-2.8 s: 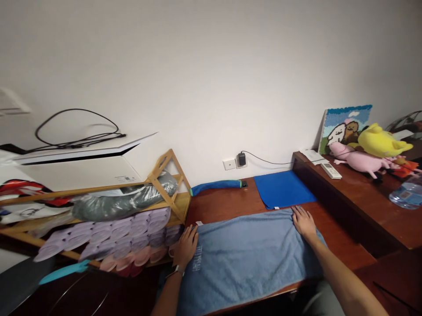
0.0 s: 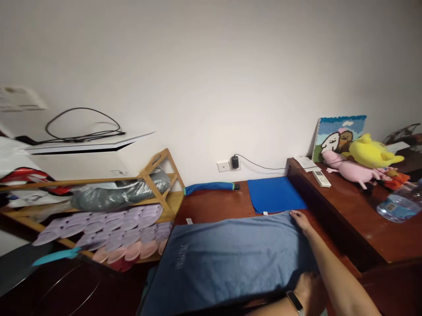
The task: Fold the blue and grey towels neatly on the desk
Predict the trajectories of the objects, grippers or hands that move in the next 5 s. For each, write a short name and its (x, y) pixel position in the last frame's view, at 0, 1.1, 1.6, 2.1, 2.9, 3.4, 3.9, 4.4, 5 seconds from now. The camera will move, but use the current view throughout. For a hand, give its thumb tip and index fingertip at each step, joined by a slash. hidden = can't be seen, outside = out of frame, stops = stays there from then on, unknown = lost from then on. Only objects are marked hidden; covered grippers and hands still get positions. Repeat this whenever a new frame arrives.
grey-blue towel: (231, 262) (196, 278) (177, 280) (155, 258) (215, 272) (188, 258) (221, 264) stops
right hand: (288, 210)/(288, 211) (174, 235)/(169, 240) (169, 224)/(171, 223) (215, 202)/(215, 199) (259, 209)/(260, 204) (275, 230)/(273, 222) (244, 204)/(240, 202) (240, 259)/(244, 244) (245, 264)/(242, 252)

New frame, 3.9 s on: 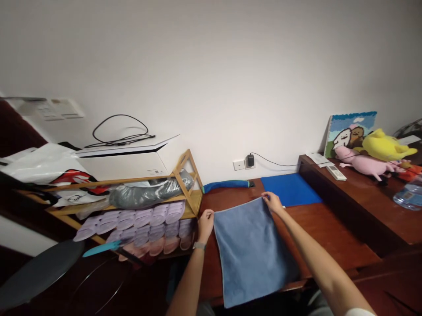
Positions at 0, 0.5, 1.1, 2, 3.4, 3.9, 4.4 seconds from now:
grey-blue towel: (252, 250) (251, 252) (251, 252) (252, 249) (250, 239) (251, 243) (251, 243)
left hand: (212, 213)/(214, 213) (236, 247)/(236, 234) (236, 262)/(237, 255) (223, 217)/(221, 216) (204, 188)/(202, 185) (233, 223)/(234, 218) (238, 237)/(238, 225)
right hand: (265, 197)/(261, 196) (265, 248)/(267, 235) (272, 252)/(267, 241) (263, 209)/(262, 209) (290, 183)/(288, 180) (267, 219)/(263, 213) (261, 229)/(260, 217)

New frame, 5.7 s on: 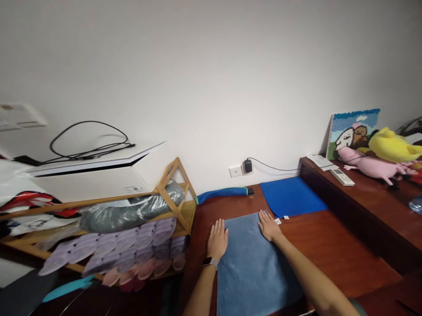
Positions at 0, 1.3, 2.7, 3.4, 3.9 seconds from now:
grey-blue towel: (252, 262) (248, 272) (256, 290) (257, 302) (257, 302)
left hand: (226, 231)/(226, 220) (243, 302)/(238, 285) (230, 245)/(230, 231) (224, 244)/(222, 231) (263, 275)/(261, 253)
right hand: (258, 222)/(257, 212) (270, 259)/(264, 243) (269, 239)/(269, 226) (268, 237)/(269, 224) (274, 264)/(274, 247)

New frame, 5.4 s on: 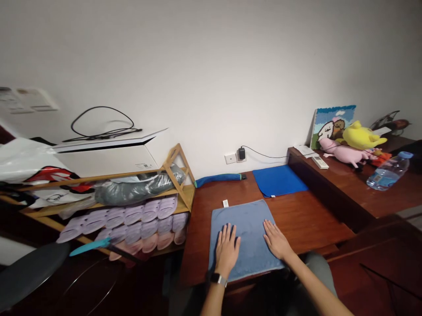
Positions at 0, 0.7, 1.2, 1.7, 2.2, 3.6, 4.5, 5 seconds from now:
left hand: (238, 241)/(236, 227) (276, 246)/(275, 233) (293, 288)/(293, 262) (269, 270)/(272, 255) (230, 248)/(227, 235) (231, 244)/(229, 232) (242, 238)/(238, 226) (231, 237)/(230, 224)
right hand: (263, 236)/(262, 224) (267, 222)/(263, 216) (261, 226)/(257, 216) (261, 226)/(257, 216) (261, 242)/(260, 228) (267, 254)/(270, 237) (255, 233)/(256, 221) (254, 235)/(255, 222)

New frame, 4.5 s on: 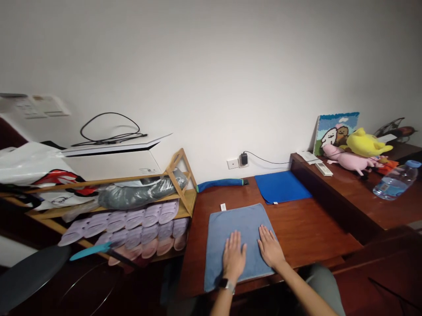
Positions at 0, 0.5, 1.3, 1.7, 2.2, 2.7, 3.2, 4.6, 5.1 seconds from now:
left hand: (245, 244)/(241, 232) (234, 243)/(232, 229) (237, 245)/(237, 232) (240, 262)/(240, 242) (231, 269)/(226, 249) (225, 277)/(219, 257) (226, 257)/(221, 240) (221, 218)/(218, 209) unknown
right hand: (258, 240)/(259, 227) (256, 241)/(258, 228) (250, 243)/(252, 230) (248, 257)/(244, 240) (262, 257)/(263, 239) (275, 259)/(275, 241) (263, 245)/(265, 232) (256, 211)/(257, 204) unknown

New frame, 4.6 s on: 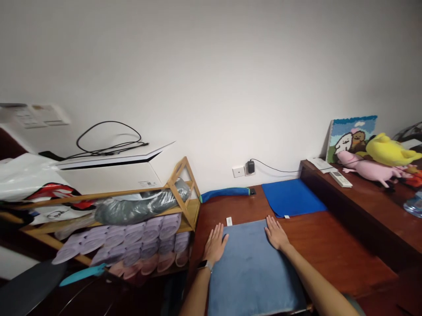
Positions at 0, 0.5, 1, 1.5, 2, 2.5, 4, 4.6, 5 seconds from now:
grey-blue towel: (251, 265) (251, 265) (252, 269) (261, 287) (257, 278) (254, 267) stops

